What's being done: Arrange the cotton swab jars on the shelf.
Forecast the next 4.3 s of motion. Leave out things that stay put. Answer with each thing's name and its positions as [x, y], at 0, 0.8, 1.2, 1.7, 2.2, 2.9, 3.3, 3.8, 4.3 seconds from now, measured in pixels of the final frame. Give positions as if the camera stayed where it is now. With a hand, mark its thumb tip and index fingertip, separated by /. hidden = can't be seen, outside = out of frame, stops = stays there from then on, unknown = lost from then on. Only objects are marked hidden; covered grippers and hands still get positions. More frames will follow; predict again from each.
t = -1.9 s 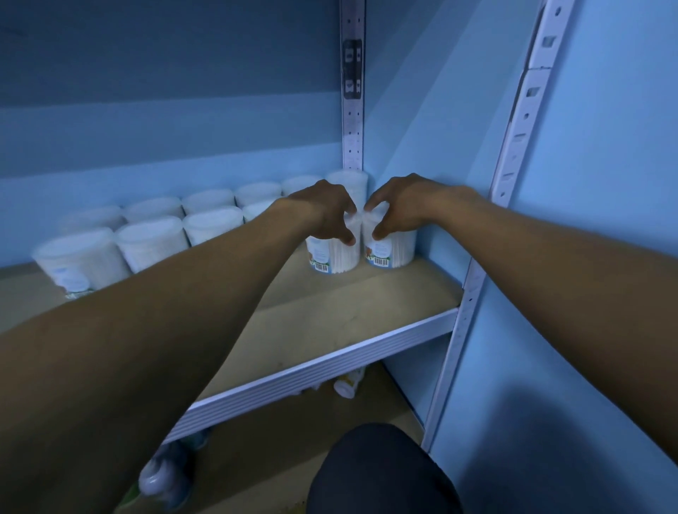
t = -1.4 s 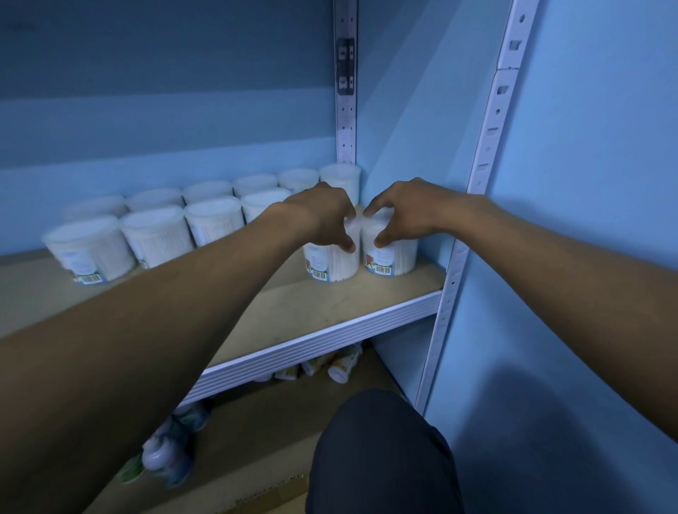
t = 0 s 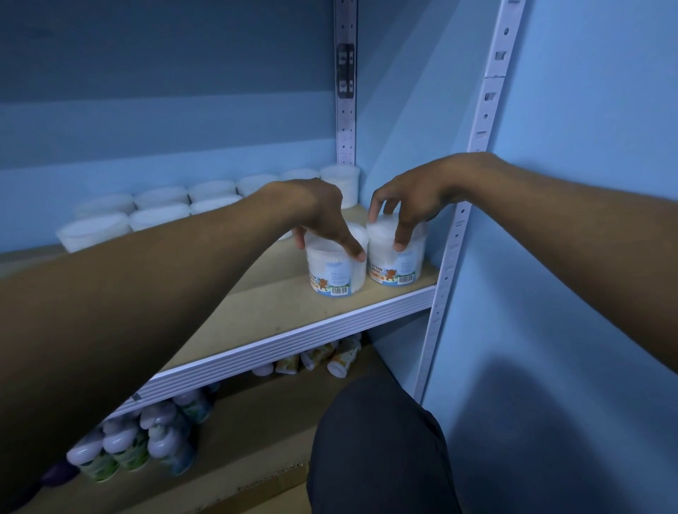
cotton swab jar: [395, 253] [394, 253] [393, 253] [394, 254] [395, 256] [396, 256] [395, 257] [396, 256] [378, 271]
left hand: [366, 260]/[325, 232] [354, 255]/[345, 226] [374, 254]/[330, 227] [360, 259]/[345, 233] [375, 258]/[335, 230] [370, 260]/[333, 234] [372, 260]/[334, 234] [357, 246]/[326, 222] [251, 243]/[243, 207]
right hand: [396, 247]/[371, 222] [387, 249]/[371, 219] [406, 250]/[367, 225] [383, 249]/[365, 221] [392, 252]/[365, 223] [398, 253]/[365, 225] [396, 253]/[364, 225] [373, 241]/[353, 210] [294, 218]/[292, 198]

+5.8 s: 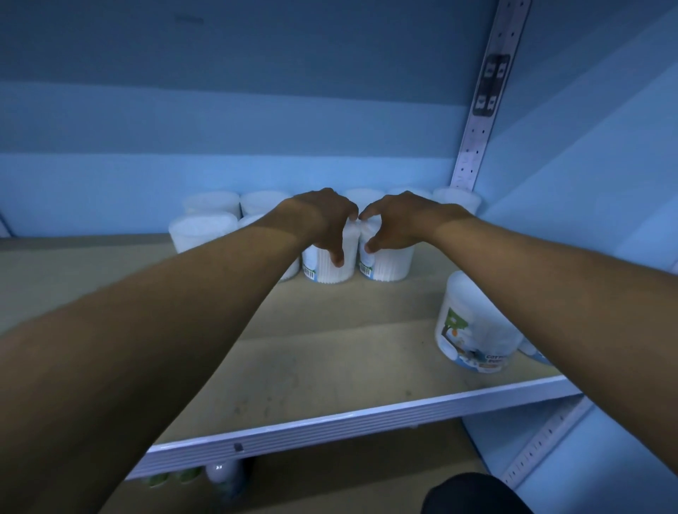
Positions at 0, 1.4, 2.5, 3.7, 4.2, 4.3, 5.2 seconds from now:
cotton swab jar: [329, 254] [311, 320] [311, 338] [313, 345] [318, 346] stops
cotton swab jar: [386, 252] [391, 321] [402, 340] [402, 336] stops
left hand: [345, 262]/[356, 216] [340, 336]/[339, 262] [342, 329]/[343, 263] [342, 342]/[341, 278] [370, 336]/[319, 289] [377, 335]/[309, 290] [362, 337]/[333, 285]
right hand: [362, 246]/[358, 212] [372, 314]/[360, 261] [365, 331]/[376, 277] [375, 331]/[377, 277] [402, 333]/[364, 279] [405, 335]/[364, 280] [391, 333]/[368, 280]

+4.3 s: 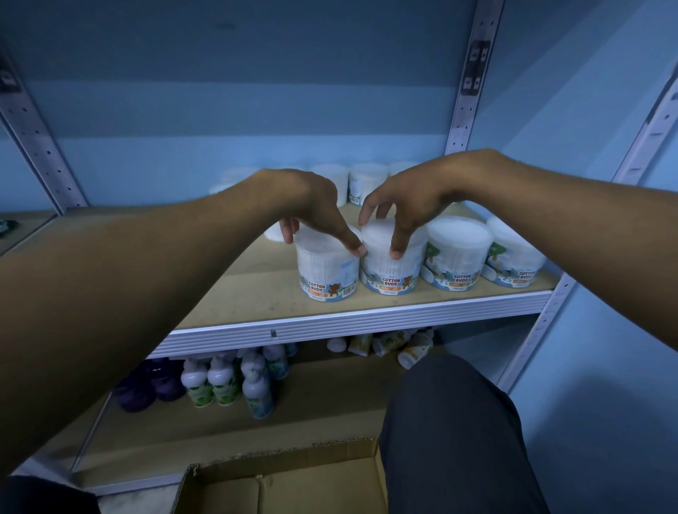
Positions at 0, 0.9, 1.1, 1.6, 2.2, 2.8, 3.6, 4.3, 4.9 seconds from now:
cotton swab jar: [391, 259] [392, 260] [393, 259] [394, 259] [395, 260] [382, 273] stops
cotton swab jar: [274, 232] [274, 232] [274, 232] [274, 232] [274, 232] [274, 232] [274, 232] [277, 212] [272, 217]
left hand: [368, 252]/[321, 229] [358, 254]/[339, 226] [362, 253]/[336, 228] [358, 256]/[340, 228] [362, 259]/[338, 233] [320, 209]/[307, 203] [238, 211]/[234, 185] [251, 203]/[245, 180] [246, 208]/[242, 185]
right hand: [390, 255]/[362, 222] [380, 254]/[365, 223] [384, 255]/[364, 225] [386, 253]/[364, 223] [385, 255]/[365, 224] [347, 215]/[342, 197] [277, 202]/[278, 178] [260, 207]/[271, 187] [257, 212]/[267, 191]

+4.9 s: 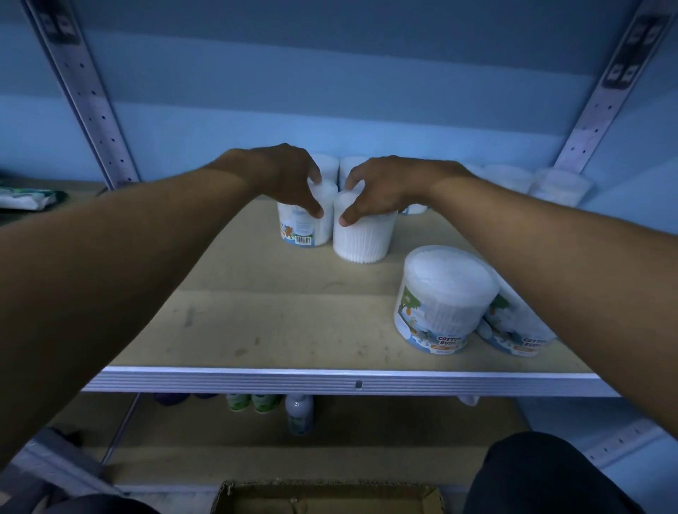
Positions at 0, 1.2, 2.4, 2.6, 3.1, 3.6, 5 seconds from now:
cotton swab jar: [306, 217] [274, 267] [266, 291] [267, 291] [264, 292] [267, 296] [264, 302]
cotton swab jar: [363, 229] [349, 287] [347, 305] stops
left hand: [324, 210]/[318, 179] [297, 263]/[290, 218] [303, 282]/[285, 237] [300, 278]/[283, 236] [297, 281]/[286, 218] [298, 280]/[275, 229] [297, 288]/[307, 248]
right hand: [339, 219]/[349, 190] [316, 279]/[323, 223] [314, 293]/[333, 251] [320, 291]/[329, 254] [317, 299]/[331, 248] [346, 304]/[329, 263] [328, 296]/[325, 266]

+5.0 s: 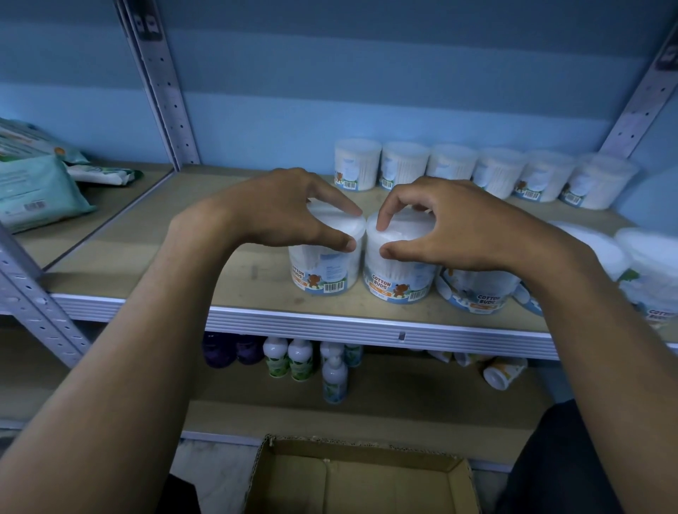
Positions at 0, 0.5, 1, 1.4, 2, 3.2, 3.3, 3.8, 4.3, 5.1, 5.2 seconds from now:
cotton swab jar: [325, 254] [325, 255] [325, 255] [325, 254] [324, 256] [345, 251] [345, 251] hidden hidden hidden hidden
left hand: [355, 242]/[362, 210] [365, 242]/[362, 199] [362, 241]/[353, 207] [357, 247]/[357, 203] [359, 245]/[354, 206] [481, 167]/[468, 143] [501, 167]/[490, 139] [557, 162]/[557, 130] [573, 169]/[571, 137] [564, 178]/[572, 148] [564, 178]/[571, 148]
right hand: [382, 249]/[379, 225] [384, 251]/[383, 226] [390, 251]/[382, 230] [386, 250]/[378, 220] [389, 250]/[377, 225] [567, 194]/[557, 188] [582, 194]/[573, 184] [601, 173]/[603, 142] [592, 169]/[594, 137] [585, 177]/[583, 149] [588, 179]/[583, 151]

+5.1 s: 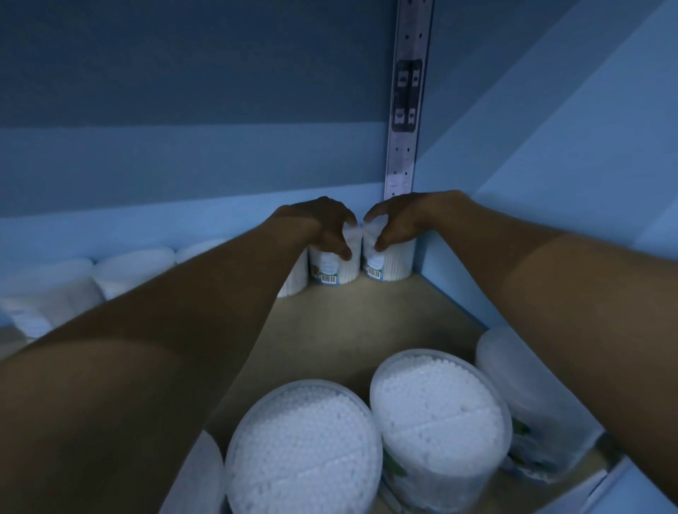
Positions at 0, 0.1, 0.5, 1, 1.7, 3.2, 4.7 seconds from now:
cotton swab jar: [336, 258] [336, 258] [342, 272] [347, 296] [351, 311] [354, 318] [353, 321]
cotton swab jar: [389, 253] [390, 256] [402, 271] [419, 297] [431, 308] stops
left hand: [353, 254]/[355, 216] [352, 254]/[354, 217] [363, 264]/[363, 227] [373, 286]/[373, 251] [383, 296]/[356, 258] [390, 298]/[349, 253] [399, 301]/[344, 276]
right hand: [374, 247]/[367, 214] [376, 250]/[367, 217] [388, 263]/[375, 229] [398, 290]/[383, 250] [405, 288]/[403, 246] [406, 283]/[411, 250] [409, 301]/[395, 264]

